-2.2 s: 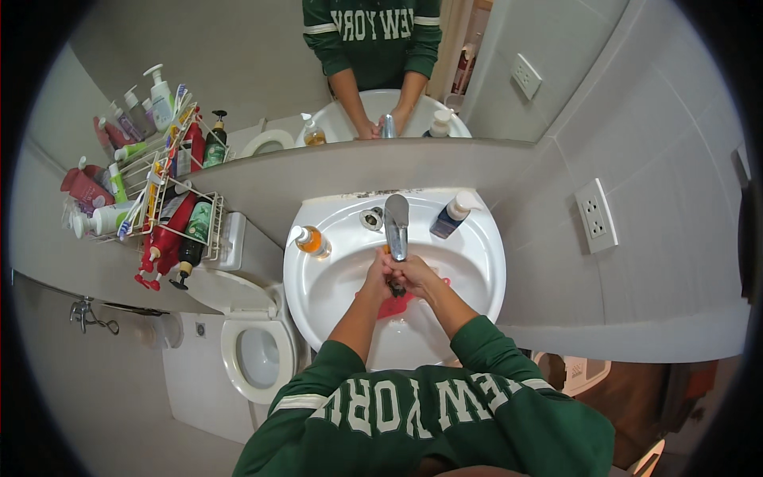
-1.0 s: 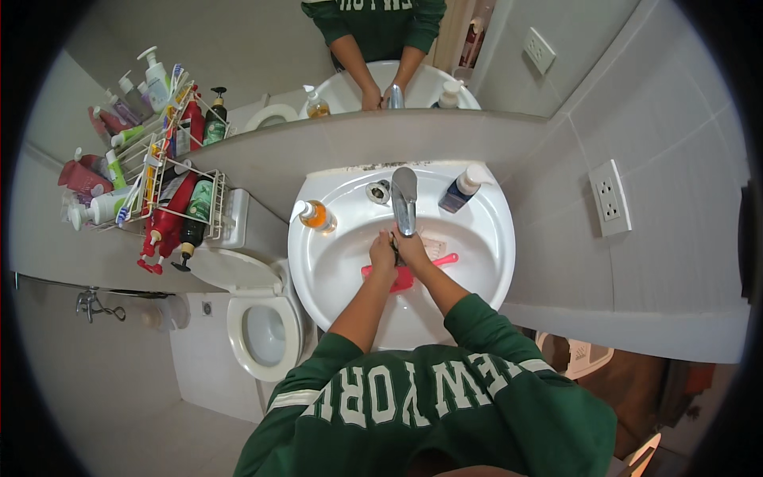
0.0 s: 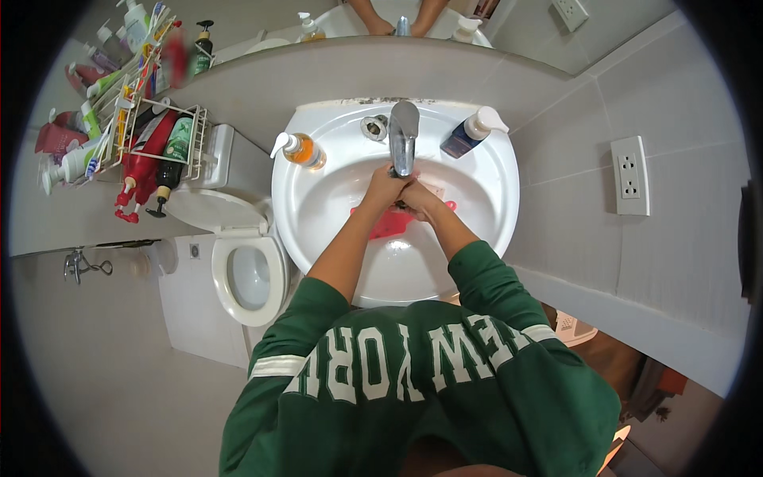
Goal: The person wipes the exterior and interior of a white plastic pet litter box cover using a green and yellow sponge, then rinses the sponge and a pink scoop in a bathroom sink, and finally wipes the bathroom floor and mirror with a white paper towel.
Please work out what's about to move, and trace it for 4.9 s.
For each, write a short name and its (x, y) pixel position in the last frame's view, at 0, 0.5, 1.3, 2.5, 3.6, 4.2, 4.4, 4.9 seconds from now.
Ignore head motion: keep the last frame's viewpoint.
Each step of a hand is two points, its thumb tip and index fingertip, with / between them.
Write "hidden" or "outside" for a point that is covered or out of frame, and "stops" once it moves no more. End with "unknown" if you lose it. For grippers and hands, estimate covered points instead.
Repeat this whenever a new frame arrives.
green and yellow sponge cloth: (401, 203) (396, 197) (390, 187) (412, 222) hidden (396, 200) (394, 202) (582, 18)
left hand: (415, 176)/(410, 168) (392, 154)/(402, 167) (382, 173)/(390, 169) (425, 195)/(421, 198) (420, 169)/(409, 194) (410, 164)/(411, 181) (404, 160)/(409, 170) (381, 172)/(387, 157)
right hand: (386, 194)/(387, 189) (391, 195)/(391, 191) (384, 195)/(387, 191) (410, 222)/(405, 210) (376, 208)/(376, 207) (373, 212)/(377, 205) (385, 198)/(387, 180) (618, 15)/(604, 6)

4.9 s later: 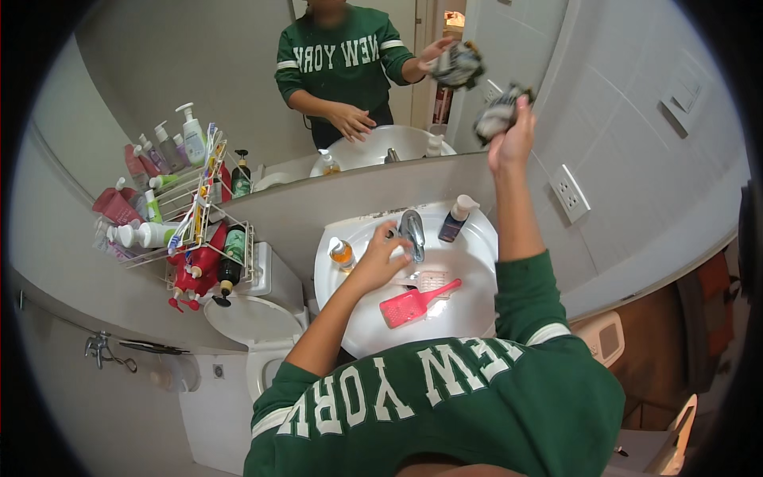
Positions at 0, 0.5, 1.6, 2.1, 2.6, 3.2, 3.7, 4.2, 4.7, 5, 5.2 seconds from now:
green and yellow sponge cloth: (501, 114) (339, 81) hidden hidden (471, 106) (440, 105) (394, 145) (384, 51) outside (354, 132) (410, 34)
left hand: (408, 256)/(409, 245) (396, 276)/(400, 272) (376, 251)/(380, 227) (342, 219)/(342, 209) (369, 227)/(369, 227) (372, 232)/(371, 231) (379, 217)/(380, 218) (394, 212)/(394, 212) (366, 221)/(367, 221) (372, 216)/(371, 217) (361, 223)/(361, 224)
right hand: (518, 101)/(511, 97) (334, 118)/(337, 94) (316, 36)/(313, 9) (315, 59)/(304, 37) (456, 118)/(472, 102) (418, 124)/(426, 108) (389, 158)/(394, 138) (378, 78)/(393, 52) outside (347, 141)/(332, 126) (406, 54)/(403, 32)

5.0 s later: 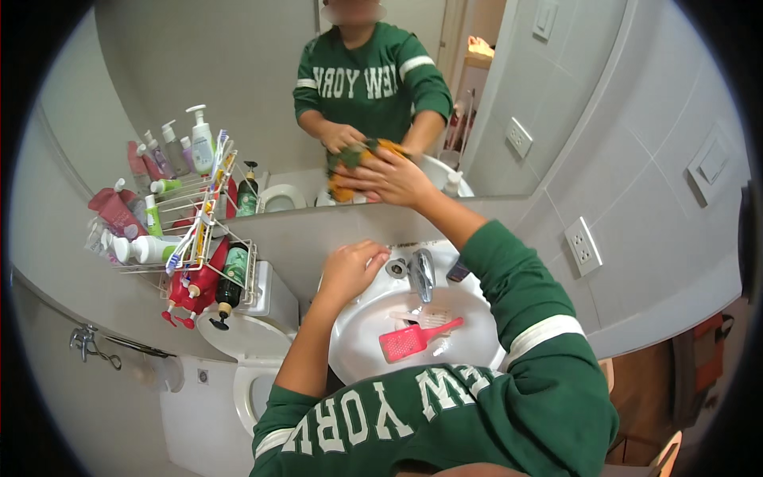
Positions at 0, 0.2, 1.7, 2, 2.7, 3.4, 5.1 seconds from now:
green and yellow sponge cloth: (364, 167) (437, 68) (237, 114) (368, 176) (374, 228) (380, 280) hidden
left hand: (376, 259)/(375, 258) (364, 265)/(363, 265) (316, 279)/(317, 277) (324, 282)/(326, 280) (340, 292)/(341, 292) (378, 343)/(384, 339) (586, 421)/(590, 421)
right hand: (355, 176)/(341, 158) (429, 89)/(429, 65) (234, 167)/(213, 147) (363, 196)/(364, 170) (378, 8)/outside (381, 270)/(379, 258) (630, 457)/(633, 459)

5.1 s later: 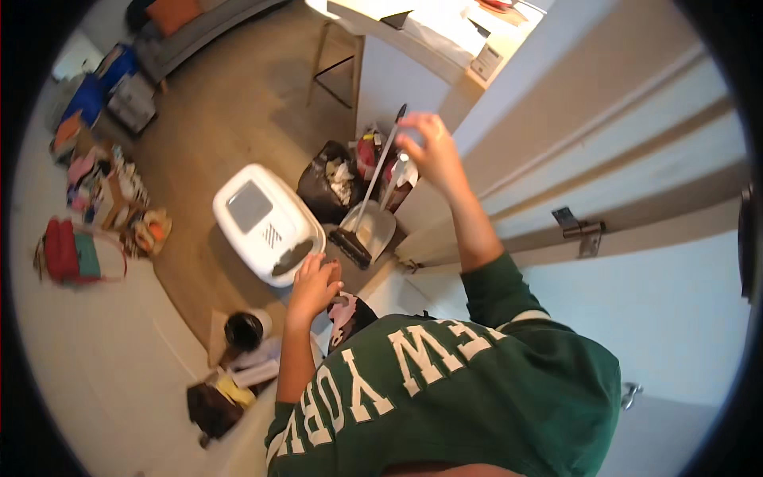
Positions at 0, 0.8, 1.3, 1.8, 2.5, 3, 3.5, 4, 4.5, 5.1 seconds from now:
white paper towels: hidden hidden (427, 24) outside (506, 29) (604, 295) outside hidden hidden hidden
left hand: (349, 290)/(343, 269) (299, 199)/(305, 191) (309, 185)/(316, 179) (303, 184)/(310, 177) (311, 133)/(320, 124) (557, 348)/(593, 126) outside unknown
right hand: (408, 155)/(412, 140) outside outside outside outside (583, 341)/(604, 315) unknown

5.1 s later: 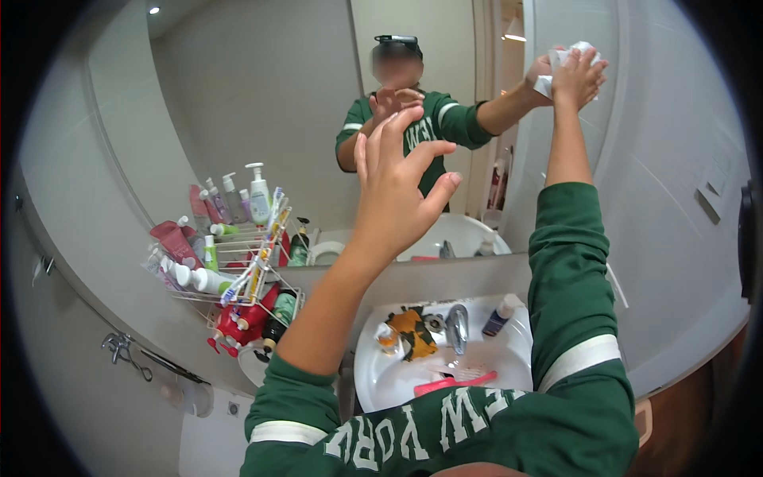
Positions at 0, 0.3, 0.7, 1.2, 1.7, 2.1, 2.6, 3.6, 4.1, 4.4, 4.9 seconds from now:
white paper towels: (572, 67) (329, 23) (227, 60) (589, 52) (372, 59) (252, 146) (569, 162) (311, 215) (364, 277) (431, 281) (539, 229)
left hand: (451, 178)/(445, 152) (323, 175)/(319, 161) (250, 184)/(253, 181) (358, 222)/(355, 219) (298, 267)/(296, 264) (267, 286)/(266, 284) (369, 282)/(368, 281) (308, 336)/(306, 334) (325, 321)/(321, 311) (409, 295)/(404, 275) (482, 306)/(492, 282)
right hand: (572, 48)/(591, 47) outside (219, 76)/(209, 54) (593, 47)/(606, 34) (345, 71)/(340, 38) (261, 168)/(237, 151) (571, 155)/(588, 140) (310, 242)/(288, 227) (362, 267)/(350, 260) (438, 261)/(431, 246) (550, 247)/(548, 230)

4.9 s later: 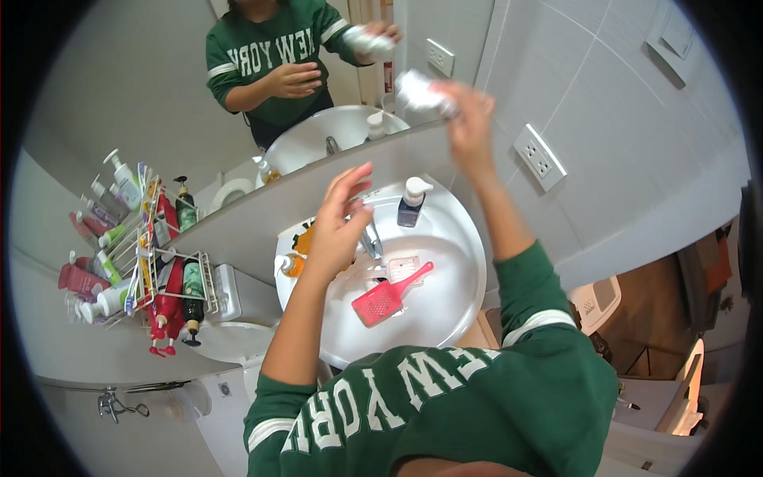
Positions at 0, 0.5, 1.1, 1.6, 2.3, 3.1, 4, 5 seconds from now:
white paper towels: (424, 94) (454, 79) (431, 85) (422, 27) (309, 122) (267, 166) (229, 222) (454, 115)
left hand: (371, 208)/(375, 174) (334, 274)/(340, 268) (296, 312)/(300, 306) (308, 308)/(313, 302) (323, 296)/(328, 289) (299, 315)/(306, 308) (267, 322)/(273, 317) (334, 305)/(339, 300)
right hand: (447, 114)/(436, 92) (460, 97)/(453, 86) (436, 105)/(431, 94) (424, 31)/(414, 14) (335, 119)/(317, 121) (285, 169)/(266, 167) (239, 227)/(229, 227) (446, 133)/(438, 127)

